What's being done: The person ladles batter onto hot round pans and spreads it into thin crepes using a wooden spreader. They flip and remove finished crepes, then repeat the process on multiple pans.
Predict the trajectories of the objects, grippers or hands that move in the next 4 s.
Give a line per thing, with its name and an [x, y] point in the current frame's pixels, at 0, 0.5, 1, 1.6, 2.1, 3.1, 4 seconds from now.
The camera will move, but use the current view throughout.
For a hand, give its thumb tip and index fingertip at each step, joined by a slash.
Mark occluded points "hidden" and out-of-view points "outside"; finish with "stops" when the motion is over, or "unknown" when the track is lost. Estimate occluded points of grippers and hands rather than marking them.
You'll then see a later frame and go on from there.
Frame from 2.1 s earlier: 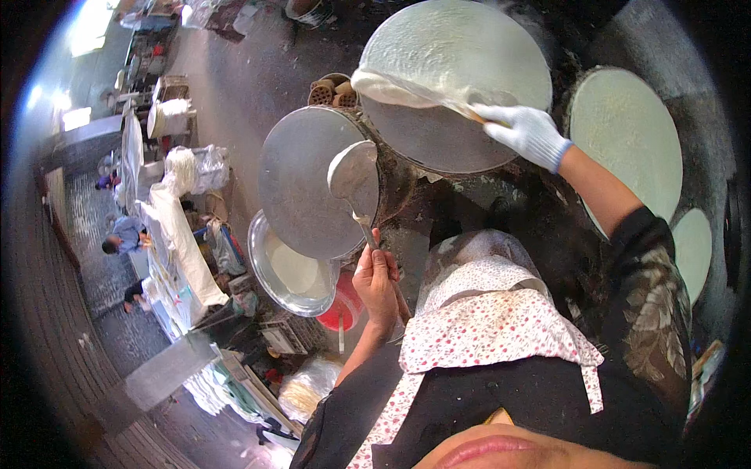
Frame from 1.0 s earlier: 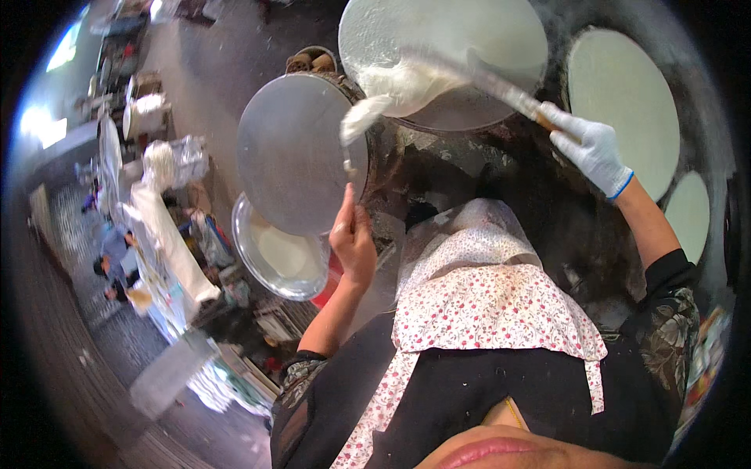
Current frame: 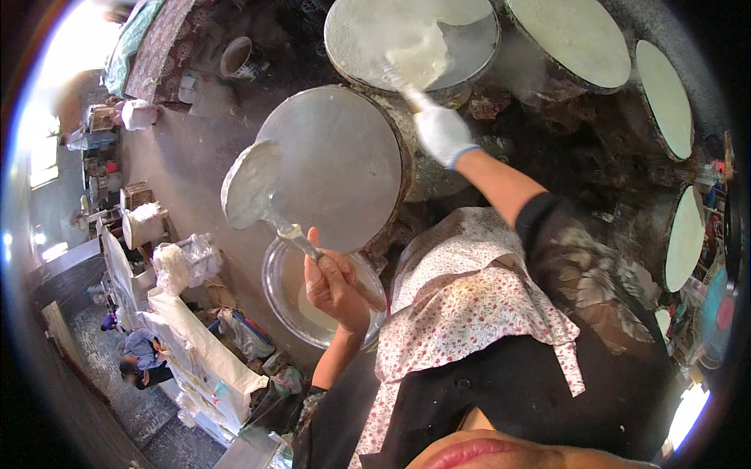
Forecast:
metal ladle with wooden handle: [285, 229] [327, 209] [367, 194] [390, 157] [409, 118] [433, 87] [342, 199]
long flat batter spreader: [399, 80] [446, 84] [471, 54] [479, 50] [486, 33] [460, 51] [470, 111]
left hand: [320, 255]/[307, 231] [362, 241]/[348, 215] [415, 228]/[395, 202] [437, 190]/[413, 168] [447, 154]/[426, 132] [433, 86]/[439, 82] [336, 218]/[346, 188]
right hand: [422, 115]/[409, 90] [463, 118]/[455, 95] [488, 85]/[475, 66] [505, 88]/[490, 67] [507, 86]/[507, 69] [496, 85]/[491, 73] [501, 149]/[498, 130]

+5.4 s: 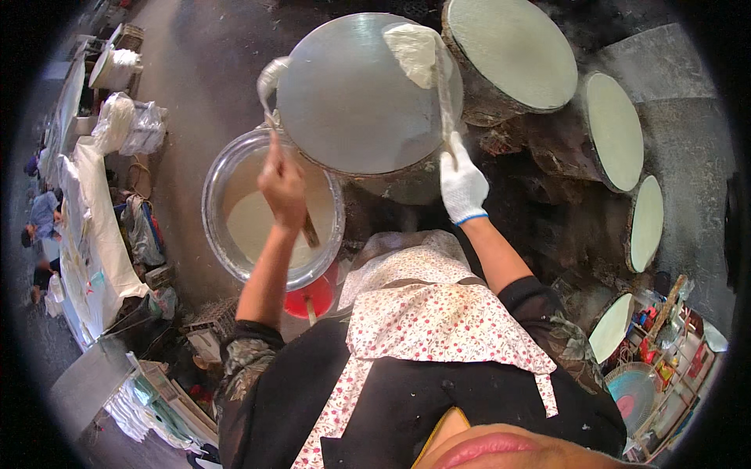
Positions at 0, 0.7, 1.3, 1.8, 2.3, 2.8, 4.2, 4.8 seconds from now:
metal ladle with wooden handle: [275, 131] [289, 183] [287, 198] [302, 195] [322, 209] [335, 211] [329, 235] [295, 179]
long flat batter spreader: [445, 94] [422, 76] [411, 70] [369, 66] [369, 67] [384, 36] [351, 107] [385, 86]
left hand: [287, 155]/[275, 132] [307, 226]/[291, 198] [307, 238]/[289, 212] [325, 240]/[305, 213] [356, 248]/[331, 224] [370, 247]/[345, 226] [361, 254]/[335, 238] [317, 195]/[297, 181]
right hand: [438, 142]/[445, 124] [425, 120]/[432, 103] [430, 109]/[433, 88] [406, 112]/[400, 92] [407, 98]/[395, 85] [412, 74]/[403, 64] [400, 104]/[385, 97] [417, 97]/[402, 84]

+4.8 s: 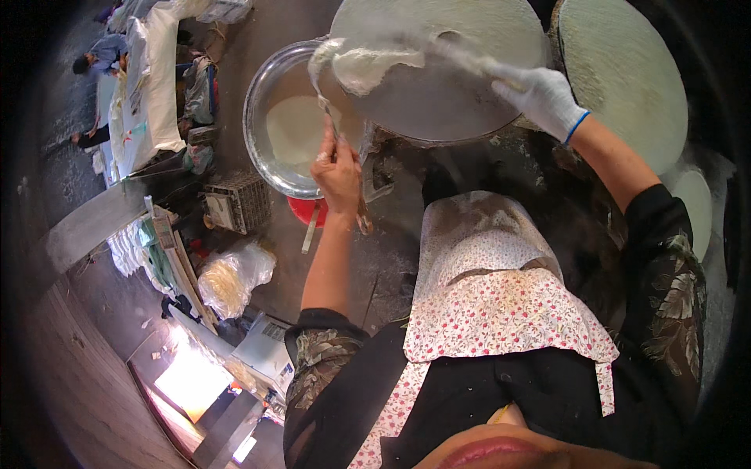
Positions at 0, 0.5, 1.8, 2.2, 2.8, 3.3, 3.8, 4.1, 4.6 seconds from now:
metal ladle with wooden handle: [327, 114] [325, 163] [231, 191] [251, 190] [275, 211] [287, 215] [315, 197] [323, 192] [326, 191]
long flat batter spreader: [460, 56] [485, 104] [345, 87] [378, 108] [436, 104] [445, 144] [502, 56] [499, 100] [479, 75]
left hand: [343, 138]/[329, 115] [338, 206]/[325, 172] [236, 221]/[254, 214] [259, 223]/[274, 220] [286, 239]/[303, 241] [303, 245]/[318, 245] [325, 233]/[340, 239] [330, 229]/[345, 236] [332, 225]/[344, 233]
right hand: [493, 85]/[480, 63] [519, 168]/[515, 127] [367, 150]/[372, 120] [405, 168]/[408, 142] [456, 167]/[457, 144] [458, 188]/[459, 162] [508, 116]/[509, 92] [492, 179]/[509, 155] [494, 130]/[504, 106]

